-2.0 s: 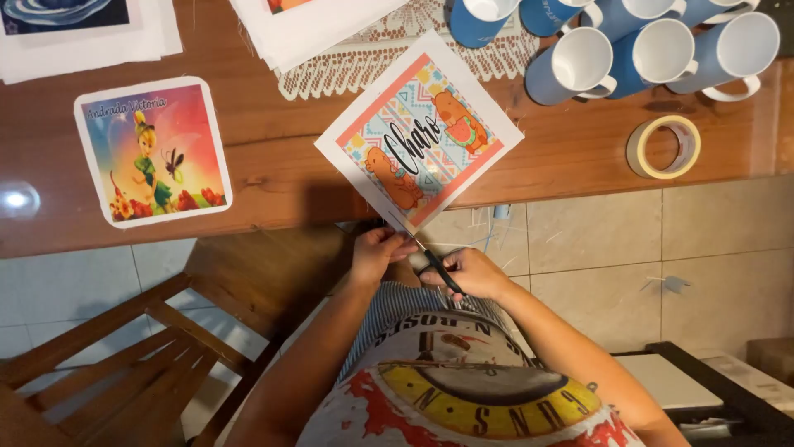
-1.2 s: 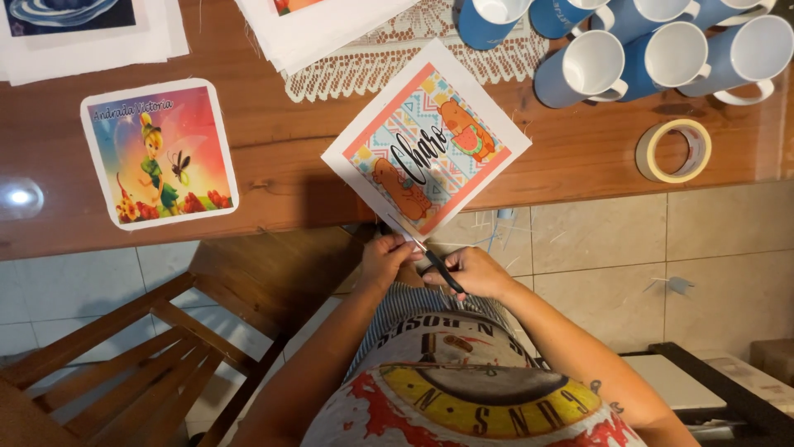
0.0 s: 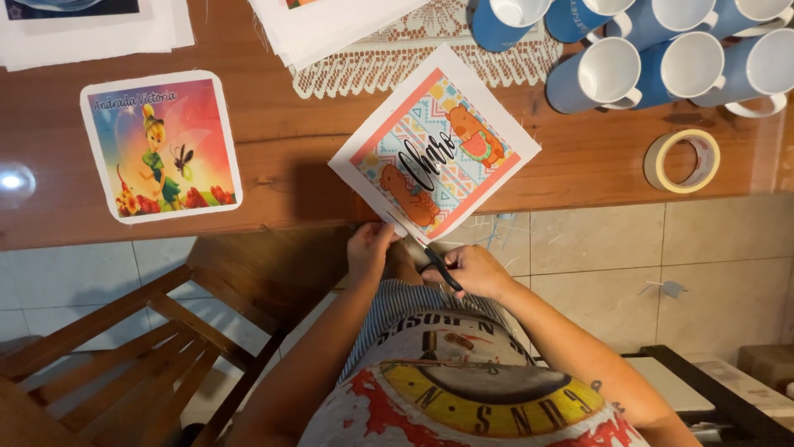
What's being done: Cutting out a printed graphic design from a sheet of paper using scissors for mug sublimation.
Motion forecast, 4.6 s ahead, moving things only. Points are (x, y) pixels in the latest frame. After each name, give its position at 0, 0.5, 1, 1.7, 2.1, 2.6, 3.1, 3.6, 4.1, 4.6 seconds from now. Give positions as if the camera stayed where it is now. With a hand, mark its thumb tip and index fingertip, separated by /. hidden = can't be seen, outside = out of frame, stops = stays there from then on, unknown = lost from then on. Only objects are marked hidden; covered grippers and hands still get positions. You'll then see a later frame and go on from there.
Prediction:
black-handled scissors: (432, 255) (428, 252) (423, 247) (418, 242) (412, 238) (404, 234) (397, 230) (390, 226) (382, 222) (375, 219)
right hand: (436, 278)/(446, 285) (426, 278)/(445, 284) (420, 274)/(441, 280) (412, 263)/(434, 268) (409, 262)/(430, 266) (408, 259)/(420, 263) (407, 255)/(414, 259) (399, 247)/(406, 253) (390, 251)/(397, 254) (388, 244)/(393, 250)

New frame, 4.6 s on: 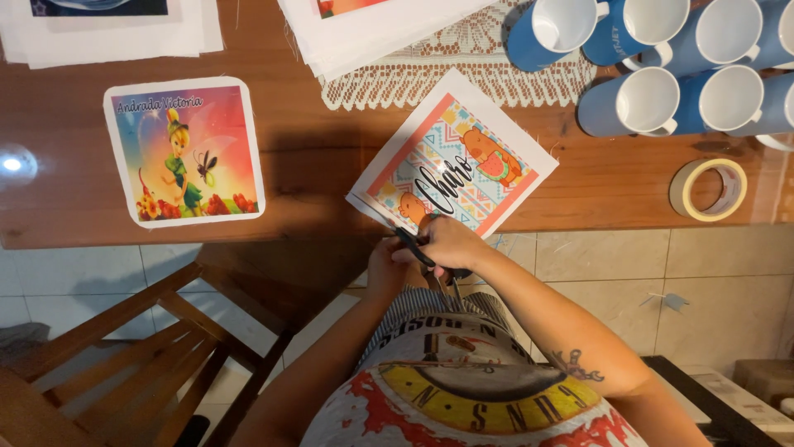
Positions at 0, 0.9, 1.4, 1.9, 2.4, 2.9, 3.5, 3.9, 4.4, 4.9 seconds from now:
Charo capybara printed sheet: (452, 173) (446, 170) (446, 167) (445, 167) (457, 161) (488, 182) (471, 159) stops
black-handled scissors: (403, 236) (393, 232) (386, 229) (383, 228) (447, 203) (448, 183) (493, 233) (508, 308) (487, 297) (486, 297)
left hand: (412, 247)/(413, 251) (405, 247)/(408, 256) (412, 240)/(412, 259) (427, 268)/(420, 267) (400, 200)/(401, 175) (414, 223)/(402, 204) (421, 245)/(416, 262) (444, 240)/(430, 236) (451, 250)/(444, 250) (451, 254)/(448, 251)
right hand: (416, 262)/(419, 268) (403, 252)/(409, 257) (403, 246)/(406, 247) (394, 239)/(398, 239) (463, 234)/(472, 200) (465, 210)/(478, 180) (475, 259)/(497, 259) (499, 328)/(520, 335) (476, 317)/(496, 325) (473, 315)/(492, 323)

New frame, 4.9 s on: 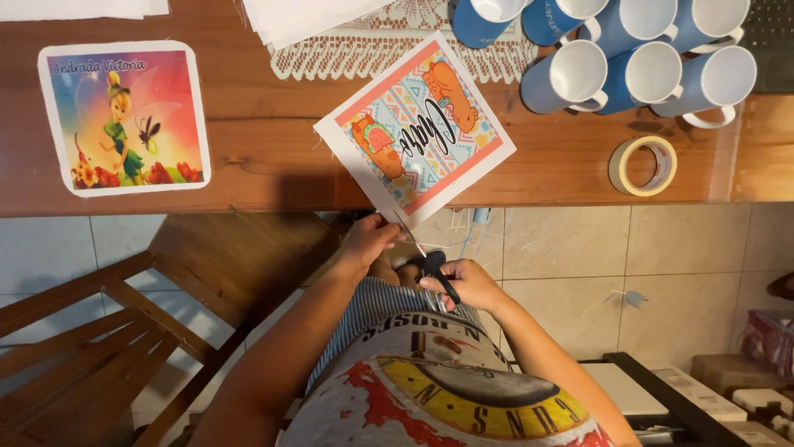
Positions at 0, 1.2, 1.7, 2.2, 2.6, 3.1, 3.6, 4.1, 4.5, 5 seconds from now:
Charo capybara printed sheet: (416, 130) (415, 140) (415, 146) (414, 152) (414, 153) (414, 157) stops
black-handled scissors: (433, 268) (422, 261) (420, 259) (417, 260) (416, 258) (414, 259) (410, 258) (407, 253) stops
left hand: (402, 229)/(400, 228) (404, 235)/(401, 236) (403, 237)/(397, 238) (391, 233)/(388, 237) (392, 236)/(387, 241) (400, 238)/(397, 242) (387, 234)/(382, 240) (389, 236)/(387, 239) (378, 228)/(376, 231) (377, 230)/(373, 235)
right hand: (420, 286)/(439, 295) (413, 285)/(435, 294) (412, 283)/(433, 290) (408, 284)/(430, 291) (408, 284)/(429, 291) (411, 287)/(429, 293) (409, 287)/(425, 292) stops

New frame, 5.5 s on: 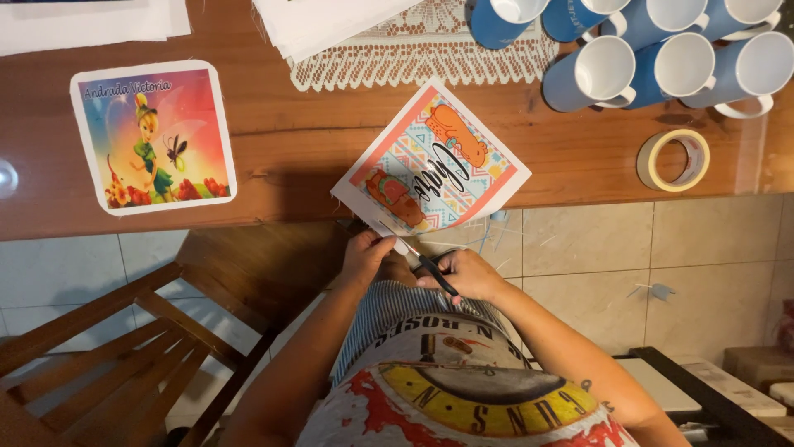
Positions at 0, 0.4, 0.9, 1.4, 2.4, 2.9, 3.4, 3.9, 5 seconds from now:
black-handled scissors: (424, 261) (423, 261) (421, 261) (421, 260) (419, 258) (417, 259) (413, 258) (412, 259) (406, 257)
left hand: (401, 239)/(398, 242) (391, 235)/(387, 240) (397, 237)/(392, 247) (387, 232)/(384, 239) (394, 240)/(393, 241) (389, 236)/(387, 239) (388, 239)/(385, 243) (377, 237)/(374, 242) (365, 233)/(364, 240)
right hand: (426, 289)/(442, 291) (424, 290)/(442, 293) (416, 289)/(442, 291) (426, 287)/(440, 289) (423, 284)/(439, 286) (415, 286)/(439, 288) (410, 284)/(435, 285) (410, 285)/(435, 285) (407, 283)/(427, 283)

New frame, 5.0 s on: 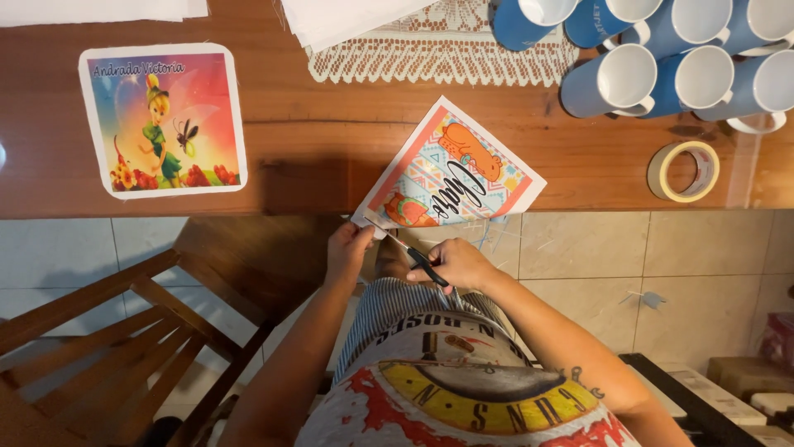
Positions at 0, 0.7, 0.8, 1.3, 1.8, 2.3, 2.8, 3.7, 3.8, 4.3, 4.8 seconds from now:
Charo capybara printed sheet: (449, 175) (451, 177) (451, 177) (461, 178) (484, 193) (510, 277) (581, 305) (603, 336) (603, 340) (615, 351) (599, 349)
black-handled scissors: (414, 255) (411, 253) (410, 253) (427, 250) (475, 273) (530, 309) (563, 326) (569, 339) (568, 338) (569, 343) (570, 357)
left hand: (374, 229)/(372, 235) (380, 230)/(376, 234) (377, 232)/(374, 233) (383, 228)/(388, 213) (432, 249)/(444, 227) (480, 300)/(505, 282) (531, 339)/(562, 321) (555, 369)/(585, 353) (562, 375)/(590, 354) (573, 383)/(596, 362) (572, 386)/(593, 357)
right hand: (415, 281)/(435, 282) (408, 278)/(432, 277) (410, 276)/(432, 276) (425, 278)/(447, 276) (472, 303)/(503, 300) (524, 354)/(569, 338) (556, 370)/(602, 358) (554, 381)/(618, 366) (551, 385)/(623, 365) (549, 389)/(617, 363) (559, 401)/(611, 373)

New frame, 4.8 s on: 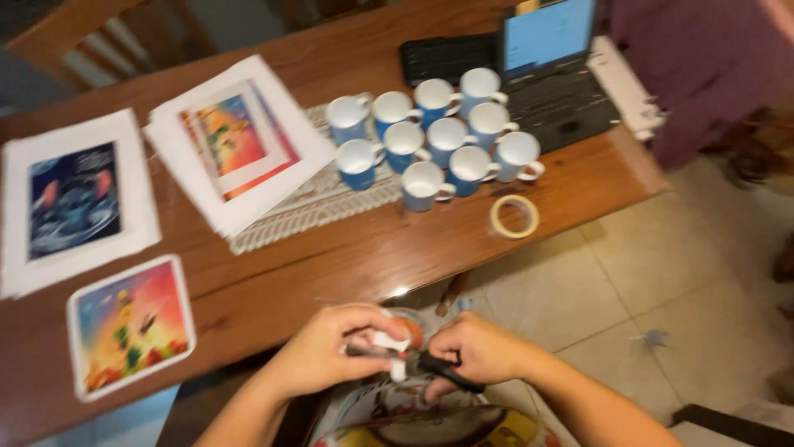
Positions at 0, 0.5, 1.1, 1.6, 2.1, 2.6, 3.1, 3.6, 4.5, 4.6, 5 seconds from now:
Charo capybara printed sheet: (402, 333) (438, 349) (459, 327) (443, 346) (412, 302) (335, 291) (327, 272) (320, 255) (331, 255) stops
black-handled scissors: (422, 360) (441, 308) (483, 319) (465, 325) (486, 267) (387, 291) (396, 246) (424, 284) (383, 358) (378, 355) (372, 353)
left hand: (393, 367)/(401, 340) (408, 359)/(433, 377) (455, 364)/(452, 355) (430, 354)/(426, 317) (372, 334)/(373, 323) (308, 269)/(305, 267) (283, 274)/(277, 269) (319, 297)/(309, 271) (339, 328)/(338, 331) (342, 330)/(342, 332) (346, 335)/(346, 340)
right hand: (427, 401)/(458, 362) (449, 364)/(433, 331) (466, 368)/(465, 341) (437, 339)/(447, 330) (452, 273)/(468, 272) (381, 300)/(389, 282) (383, 253)/(396, 240) (408, 305)/(421, 302) (383, 379)/(402, 382) (375, 378)/(394, 381) (368, 378)/(387, 378)

